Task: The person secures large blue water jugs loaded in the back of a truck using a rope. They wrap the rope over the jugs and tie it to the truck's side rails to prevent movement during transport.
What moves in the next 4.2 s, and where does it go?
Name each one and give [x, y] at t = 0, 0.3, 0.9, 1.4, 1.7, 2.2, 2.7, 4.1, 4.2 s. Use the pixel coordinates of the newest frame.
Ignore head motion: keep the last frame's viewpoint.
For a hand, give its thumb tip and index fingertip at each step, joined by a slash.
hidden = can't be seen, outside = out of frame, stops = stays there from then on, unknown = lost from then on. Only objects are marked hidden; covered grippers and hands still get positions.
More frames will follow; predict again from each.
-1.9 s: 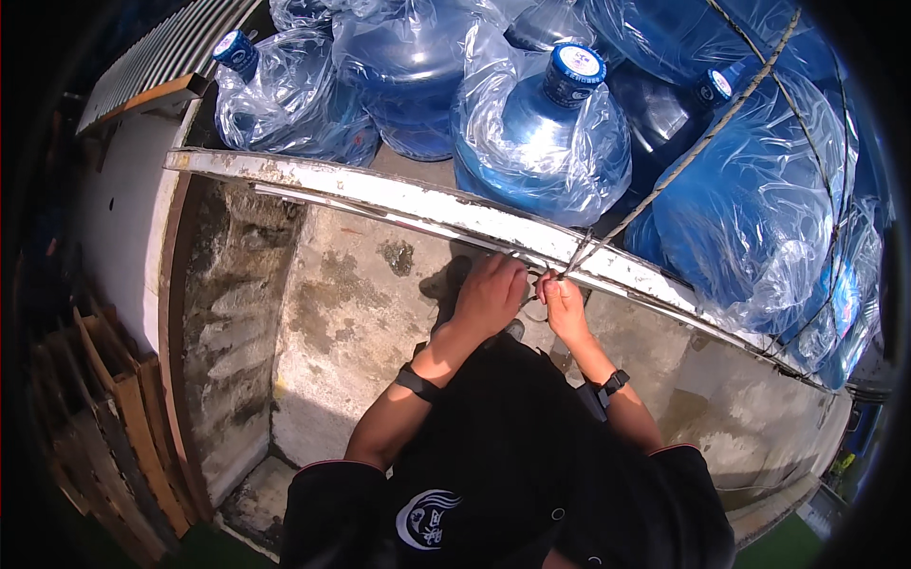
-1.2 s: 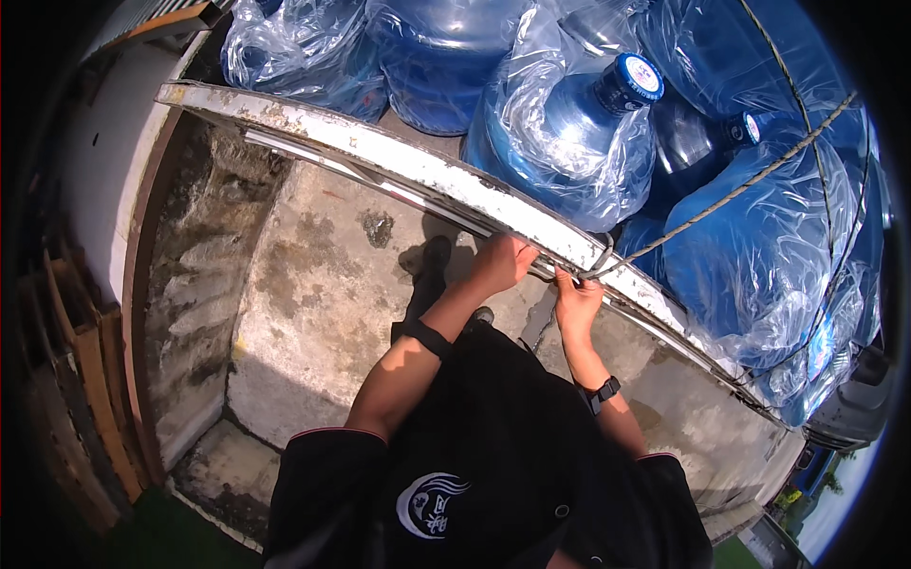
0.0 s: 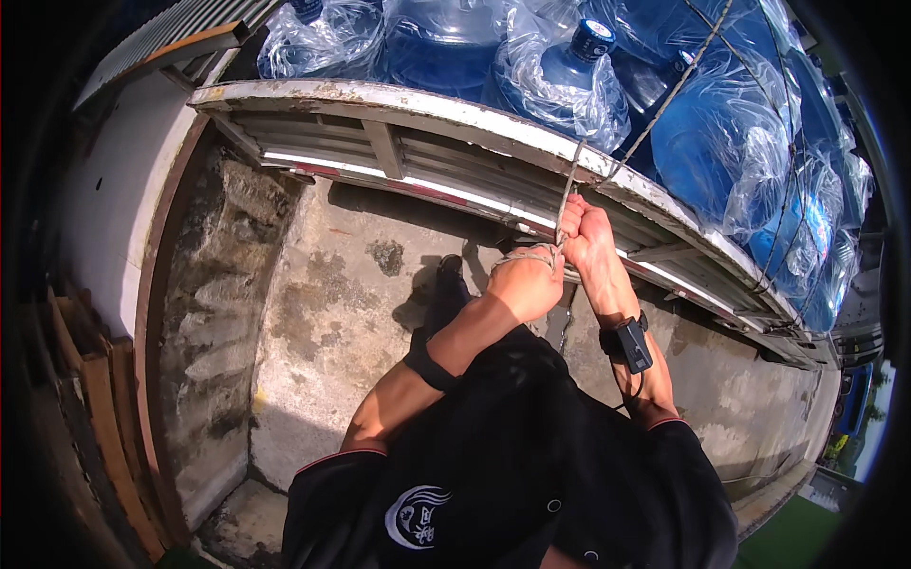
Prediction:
braided grey-tan rope: [561, 235] [586, 221] [677, 122] [639, 120] [637, 140] [597, 198] [594, 199] [597, 172] [600, 170]
left hand: [560, 259]/[547, 264] [586, 261]/[579, 254] [661, 19]/[662, 10] [605, 146]/[608, 148] [606, 148]/[592, 174] [534, 203]/[544, 225] [537, 189]/[545, 183] [554, 152]/[542, 195] [561, 143]/[548, 186]
right hand: [569, 195]/[577, 198] [590, 207]/[588, 216] [658, 177]/[654, 187] [617, 108]/[619, 127] [642, 125]/[620, 128] [571, 215]/[563, 218] [581, 208]/[579, 204] [549, 227]/[557, 226] [554, 223]/[562, 220]

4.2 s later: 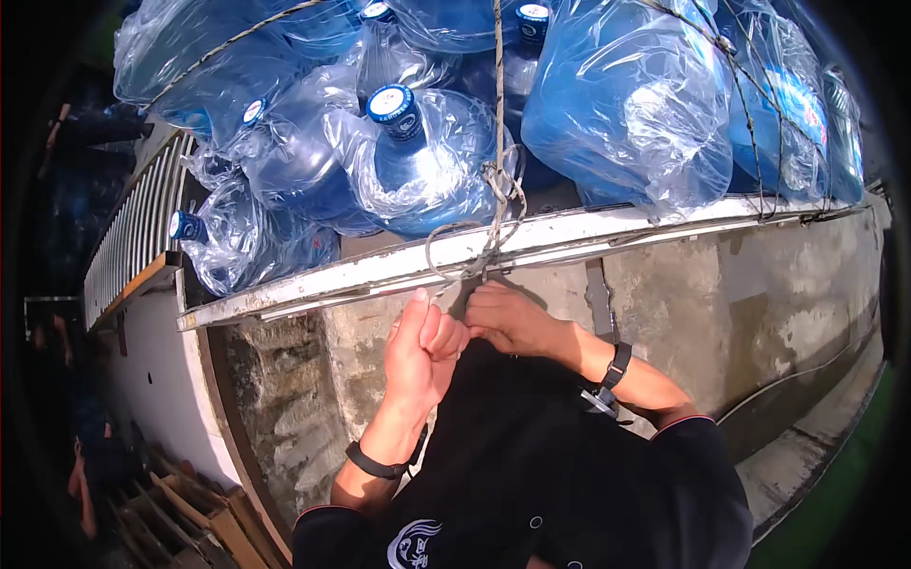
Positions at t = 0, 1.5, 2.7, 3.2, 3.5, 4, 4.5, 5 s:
braided grey-tan rope: [484, 256] [505, 167] [649, 246] [520, 245] [525, 235] [548, 234] [532, 244] [527, 246]
left hand: [412, 286]/[416, 344] [419, 98]/[440, 129] [642, 296]/[620, 313] [595, 304]/[588, 313] [600, 290]/[592, 294] [546, 286]/[538, 286] [520, 268]/[507, 265] [509, 256]/[508, 256]
right hand: [472, 324]/[476, 320] [709, 251]/[701, 246] [732, 267]/[718, 265] [531, 276]/[540, 295] [539, 263]/[538, 283] [498, 257]/[506, 265] [524, 289]/[517, 279] [523, 287]/[508, 277]

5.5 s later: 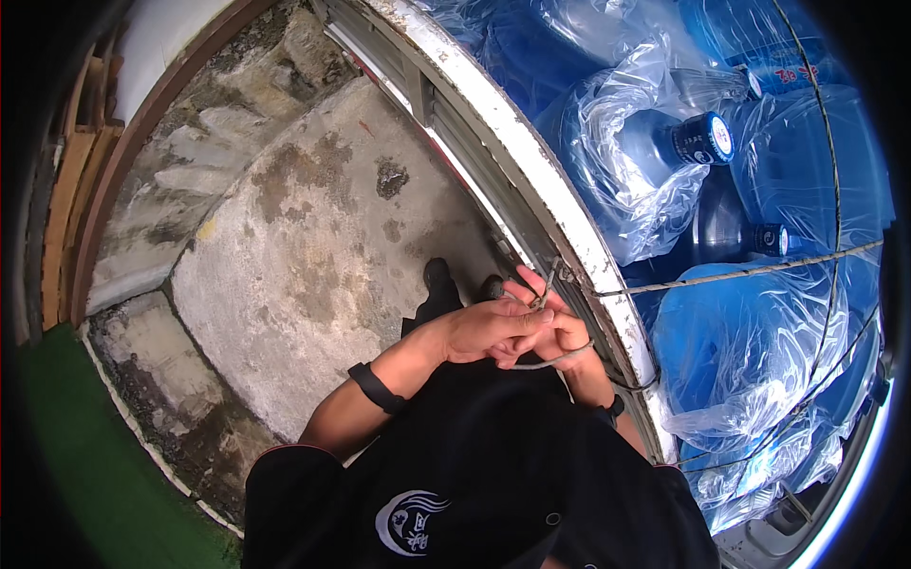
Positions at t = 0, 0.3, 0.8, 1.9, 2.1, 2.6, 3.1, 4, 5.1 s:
braided grey-tan rope: [552, 282] [527, 348] [584, 291] [733, 299] [699, 271] [649, 295] [609, 303] [568, 290] [567, 283]
left hand: [551, 321]/[540, 365] [588, 386]/[600, 358] [528, 340]/[524, 329] [801, 113]/[806, 157] [779, 140]/[782, 169] [598, 285]/[590, 276] [548, 333]/[563, 331] [501, 315]/[491, 314] [476, 328]/[470, 313]
right hand: [537, 318]/[513, 270] [578, 266]/[561, 241] [553, 269]/[560, 276] [657, 236]/[636, 219] [677, 233]/[643, 211] [632, 339]/[595, 328] [575, 321]/[571, 309] [536, 326]/[534, 296] [570, 352]/[567, 352]

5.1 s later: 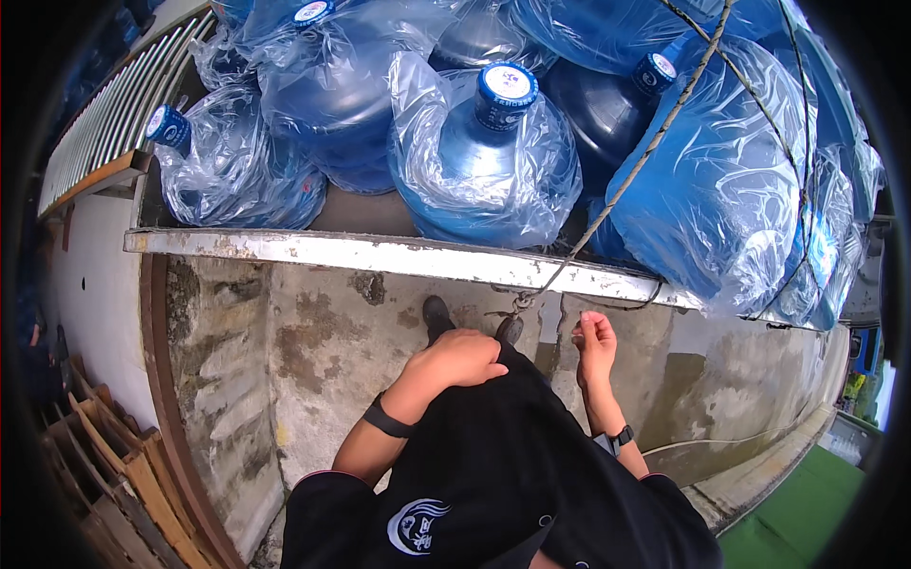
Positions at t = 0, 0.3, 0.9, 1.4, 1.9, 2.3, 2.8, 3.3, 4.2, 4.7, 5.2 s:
braided grey-tan rope: [538, 292] [538, 292] [538, 292] [562, 237] [582, 248] [617, 222] [528, 270] [528, 270] [564, 248] [613, 265] [650, 206]
left hand: [504, 368]/[492, 360] [527, 380]/[532, 364] [544, 297]/[543, 254] [528, 301]/[537, 267] [349, 372]/[348, 340] [294, 357]/[293, 325] [231, 344]/[232, 317] [453, 224]/[472, 219] [579, 264]/[598, 255] [554, 236]/[586, 229] [527, 184]/[593, 161]
right hand: [590, 314]/[588, 315] [646, 303]/[670, 289] [580, 261]/[587, 221] [566, 234]/[562, 235] [593, 232]/[589, 236] [647, 209]/[620, 206] [572, 227]/[627, 220] [613, 260]/[614, 263] [547, 281]/[578, 257] [584, 261]/[608, 243] [535, 235]/[543, 189]

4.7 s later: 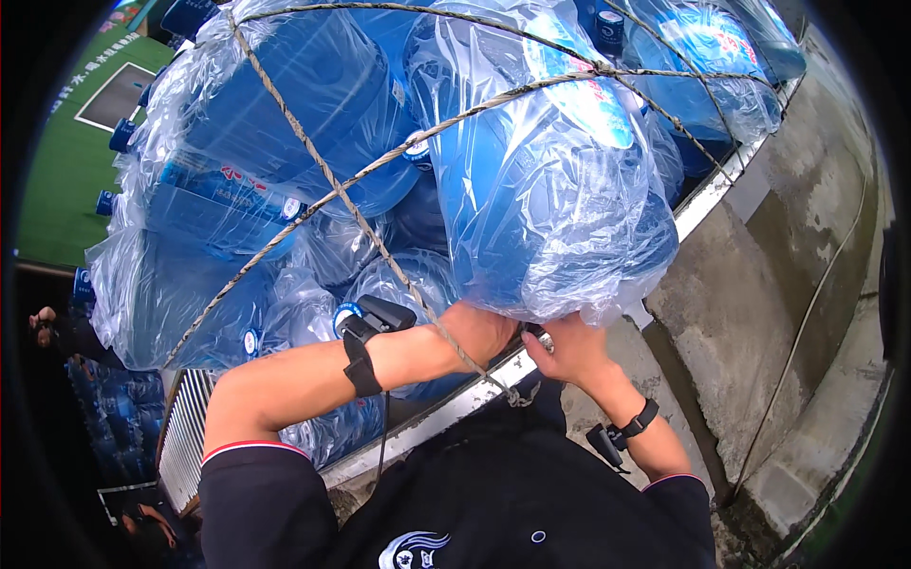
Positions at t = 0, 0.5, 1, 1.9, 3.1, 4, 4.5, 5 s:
braided grey-tan rope: [491, 373] [441, 349] [157, 497] [135, 533] [237, 406] [236, 390] [273, 391] [506, 368]
left hand: [496, 335]/[516, 303] [425, 348]/[443, 293] [163, 513]/[154, 503] [169, 540]/[162, 535] [193, 375]/[191, 358] [177, 320]/[182, 320] [179, 284]/[185, 271] [182, 287]/[188, 276]
right hand: [527, 335]/[533, 304] [472, 359]/[458, 315] [468, 338]/[450, 319] [328, 419]/[341, 430] [284, 392]/[303, 394] [266, 389]/[265, 376] [311, 381]/[302, 370] [545, 399]/[541, 389]

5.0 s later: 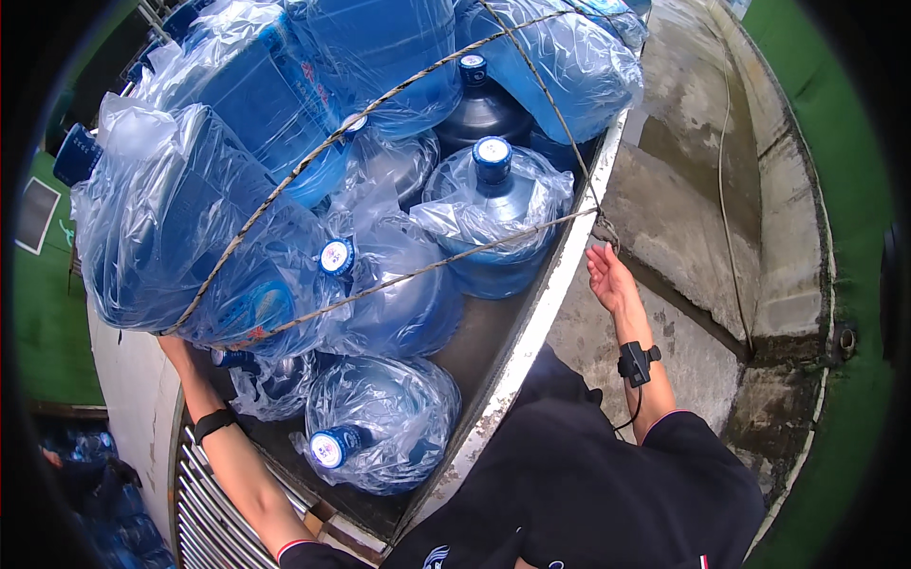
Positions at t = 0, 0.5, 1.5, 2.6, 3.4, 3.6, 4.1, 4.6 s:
braided grey-tan rope: [576, 216] [596, 211] [562, 221] [586, 227] [582, 242] [579, 247] [584, 245] [584, 216]
left hand: [164, 306]/[168, 294] [238, 389]/[253, 378] [577, 264]/[567, 260] [610, 246]/[606, 229] [607, 239]/[608, 238] [604, 240]/[606, 243] [616, 266]/[612, 275] [588, 271]/[575, 264]
right hand: [608, 242]/[596, 245] [607, 191]/[594, 186] [581, 204]/[566, 216] [596, 227]/[586, 235] [621, 260]/[626, 258] [618, 266]/[620, 267] [598, 246]/[585, 256] [593, 208]/[581, 220]

